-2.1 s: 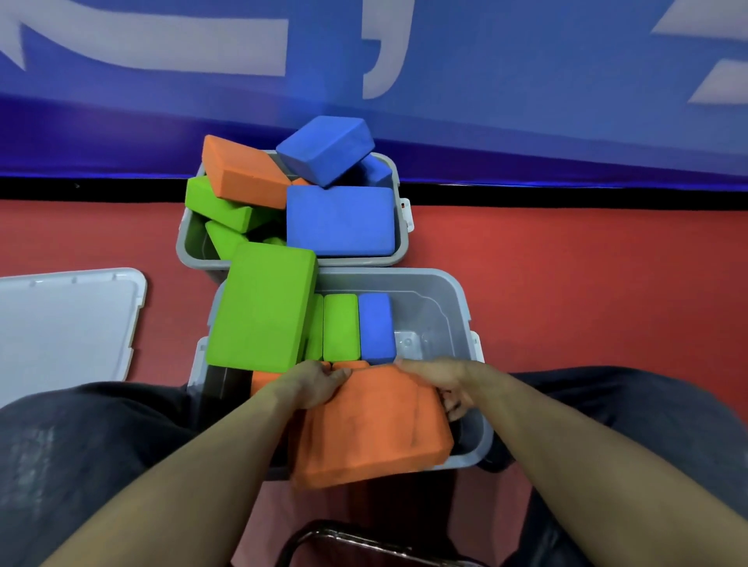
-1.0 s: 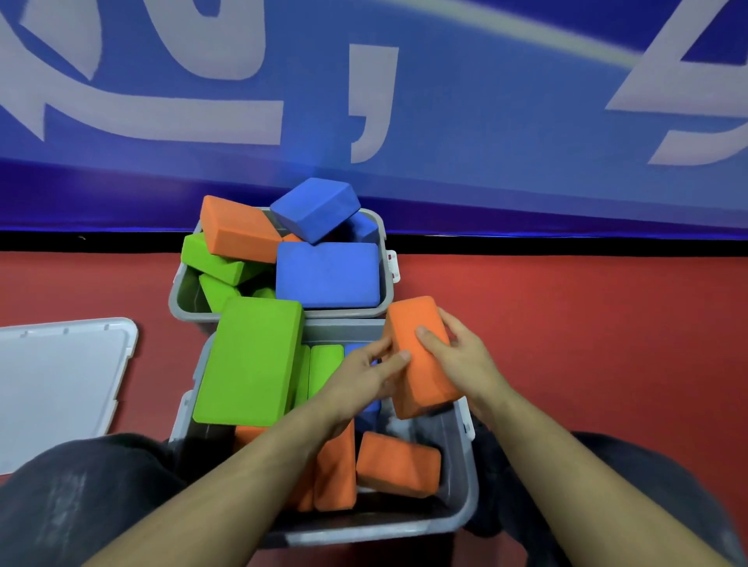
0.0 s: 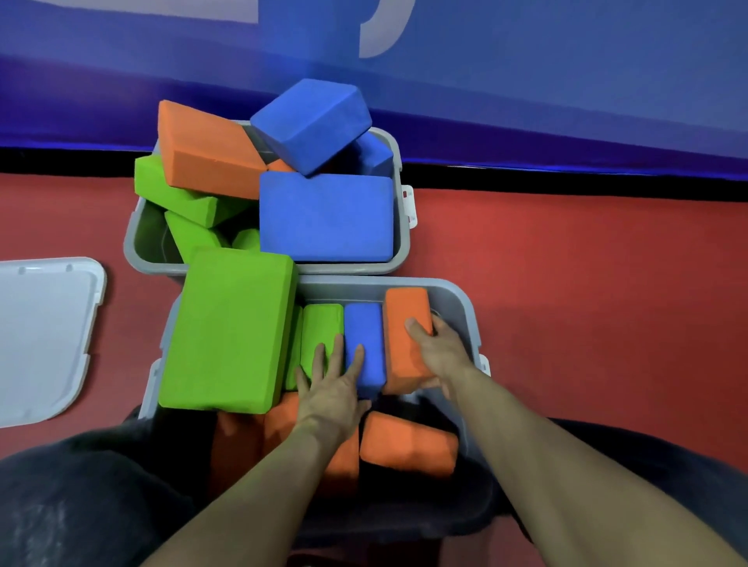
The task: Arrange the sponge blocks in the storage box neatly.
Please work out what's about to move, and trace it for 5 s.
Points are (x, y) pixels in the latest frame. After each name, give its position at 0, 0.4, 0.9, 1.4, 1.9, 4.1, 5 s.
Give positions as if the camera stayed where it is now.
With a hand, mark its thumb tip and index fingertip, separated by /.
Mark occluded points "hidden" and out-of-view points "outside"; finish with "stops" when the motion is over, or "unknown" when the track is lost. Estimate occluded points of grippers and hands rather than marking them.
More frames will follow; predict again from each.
orange sponge block: (408, 337) (406, 335) (403, 342) (405, 349) (406, 358) stops
orange sponge block: (408, 444) (408, 444) (408, 444) (408, 444) (408, 445) (398, 437) (383, 438)
left hand: (370, 398)/(361, 343) (367, 398)/(361, 344) (366, 398)/(363, 345) (362, 395)/(354, 346) (344, 451)/(335, 383) (324, 471)/(320, 375) (322, 469)/(324, 376)
right hand: (406, 319)/(410, 317) (404, 320)/(410, 317) (398, 332)/(410, 323) (395, 338)/(413, 357) (383, 464)/(400, 418) (369, 400)/(414, 395) (347, 410)/(402, 395)

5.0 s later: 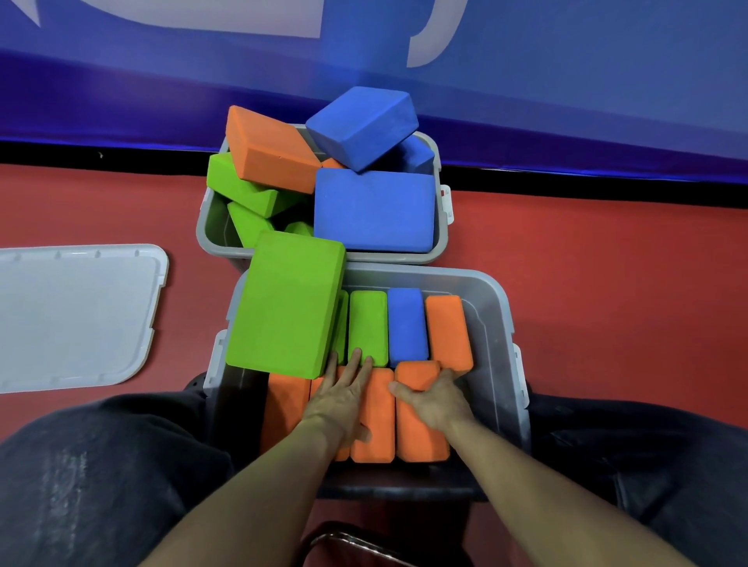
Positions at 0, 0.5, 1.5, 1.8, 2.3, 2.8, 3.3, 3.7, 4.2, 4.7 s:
green sponge block: (286, 304) (286, 304) (286, 304) (286, 304) (286, 304) (293, 300) (285, 287) (371, 297) (487, 351) (498, 400)
left hand: (364, 435)/(367, 352) (383, 426)/(368, 349) (380, 421)/(364, 349) (390, 403)/(366, 343) (343, 359)/(307, 318) (264, 338)/(260, 365) (263, 311)/(267, 319) (351, 289)/(335, 290) (460, 325)/(455, 318) (475, 359)/(459, 354)
right hand: (389, 383)/(438, 375) (406, 381)/(420, 387) (401, 379)/(414, 388) (407, 368)/(422, 386) (378, 336)/(399, 318) (323, 333)/(344, 315) (324, 312)/(342, 288) (354, 285)/(372, 251) (471, 339)/(502, 294) (482, 373)/(493, 326)

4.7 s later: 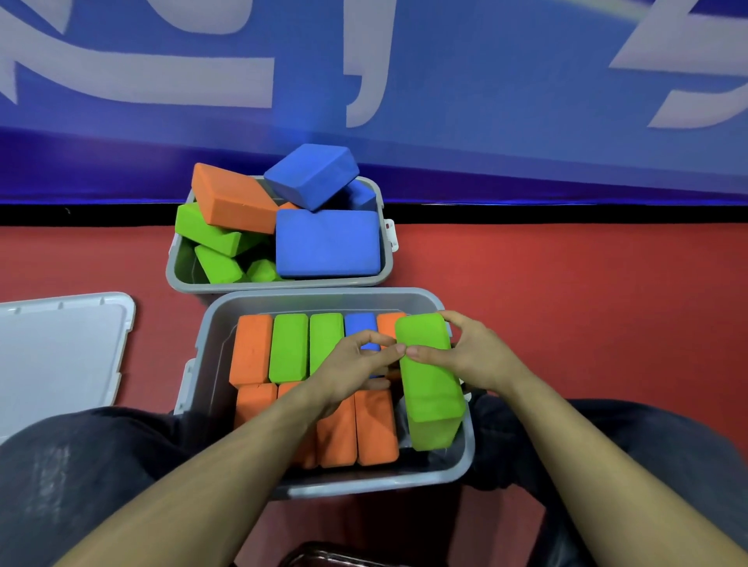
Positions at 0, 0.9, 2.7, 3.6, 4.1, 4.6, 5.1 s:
green sponge block: (429, 379) (427, 402) (411, 413) (597, 374) stops
gray storage box: (330, 390) (330, 390) (330, 390) (335, 390) (396, 381) (512, 363) (545, 346)
left hand: (408, 348)/(399, 349) (413, 383)/(399, 376) (385, 399)/(377, 414) (241, 373)/(190, 387) (295, 365)/(270, 377) (399, 334)/(411, 357) (386, 310)/(404, 320)
right hand: (407, 352)/(419, 321) (419, 376)/(429, 358) (399, 398)/(408, 374) (400, 376)/(423, 349) (424, 358)/(443, 343) (410, 336)/(415, 324) (418, 319)/(424, 312)

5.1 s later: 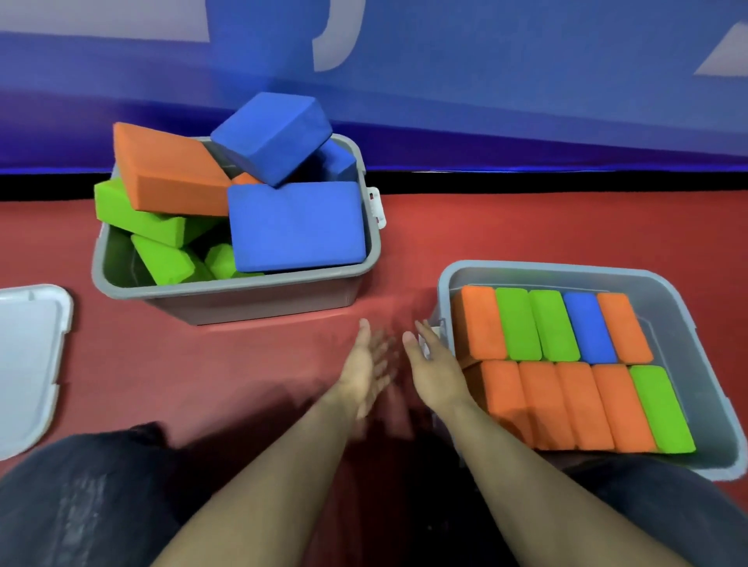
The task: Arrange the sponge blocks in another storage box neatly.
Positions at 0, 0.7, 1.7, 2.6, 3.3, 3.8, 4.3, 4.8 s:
gray storage box: (237, 229) (237, 229) (251, 371) (268, 365) stops
orange sponge block: (171, 171) (171, 171) (171, 171) (174, 324) (147, 308) (182, 320) (166, 373) (199, 426)
green sponge block: (150, 214) (150, 214) (150, 214) (150, 214) (169, 364) (79, 294) (82, 268) (93, 272)
left hand: (365, 321)/(389, 328) (160, 283)/(187, 289) (157, 451)/(135, 516) (53, 337)/(87, 376) (61, 333)/(60, 382) outside outside outside
right hand: (406, 333)/(413, 319) (290, 272)/(297, 280) (308, 426)/(315, 474) (105, 412)/(147, 322) (81, 404)/(112, 298) (100, 332)/(158, 253) (100, 381)/(153, 328) (139, 405)/(181, 355)

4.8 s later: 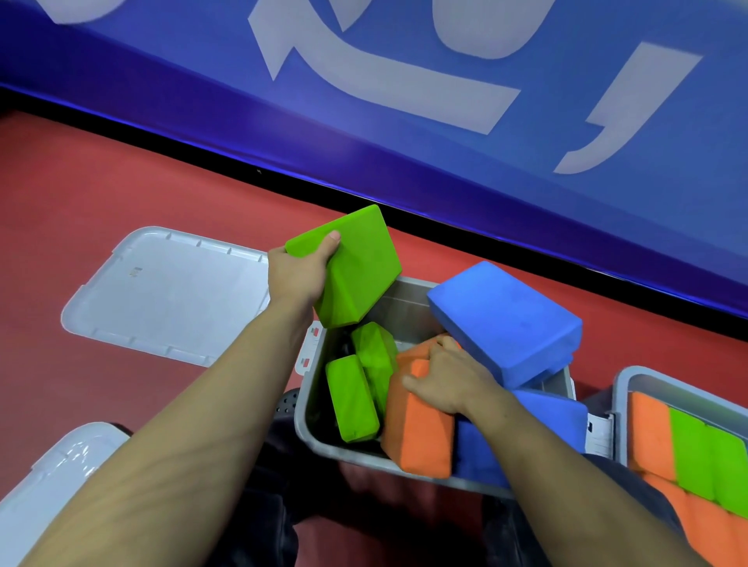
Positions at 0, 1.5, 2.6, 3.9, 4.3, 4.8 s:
orange sponge block: (421, 412) (401, 407) stops
green sponge block: (348, 265) (326, 223) (304, 208) (311, 217) (318, 220) (325, 222)
green sponge block: (376, 360) (374, 350) (366, 354) (370, 336) stops
left hand: (339, 230)/(315, 245) (319, 211)/(304, 234) (297, 193)/(297, 205) (305, 197)/(304, 209) (312, 198)/(311, 210) (321, 200)/(319, 213)
right hand: (403, 376)/(421, 352) (344, 334)/(364, 320) (334, 348)/(358, 325) (342, 377)/(373, 358) (332, 397)/(371, 391) (340, 402)/(379, 398)

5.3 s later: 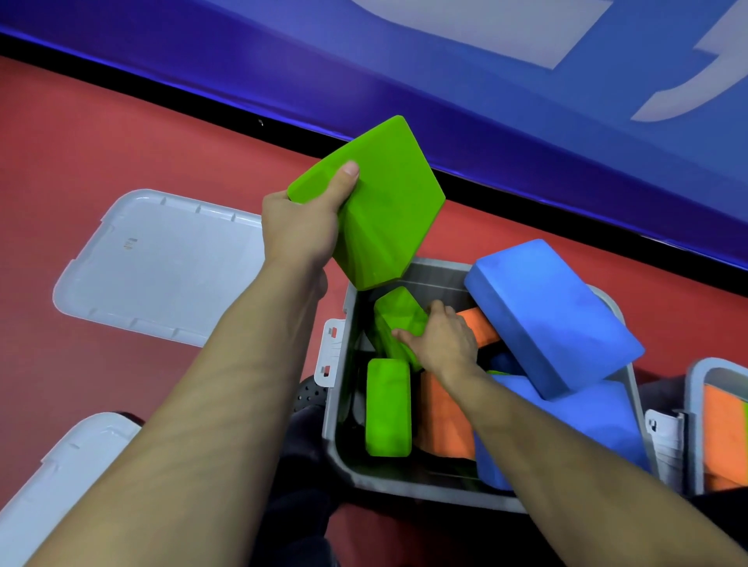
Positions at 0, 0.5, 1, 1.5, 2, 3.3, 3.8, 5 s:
green sponge block: (374, 202) (378, 198) (377, 197) (357, 226) (404, 275) (421, 298) (424, 291) (408, 306)
green sponge block: (400, 325) (401, 319) (413, 312) (469, 317) (524, 364) (503, 391) stops
left hand: (359, 169)/(353, 184) (361, 169)/(358, 182) (361, 168)/(355, 181) (358, 154)/(281, 159) (428, 211)/(343, 195) (380, 351)/(365, 348) (412, 390)/(380, 371) (391, 330)/(372, 327)
right hand: (393, 330)/(430, 314) (391, 315)/(428, 304) (403, 306)/(435, 292) (494, 306)/(527, 291) (576, 304)/(572, 310) (413, 262)/(446, 263) (414, 249)/(437, 260) (390, 302)/(427, 308)

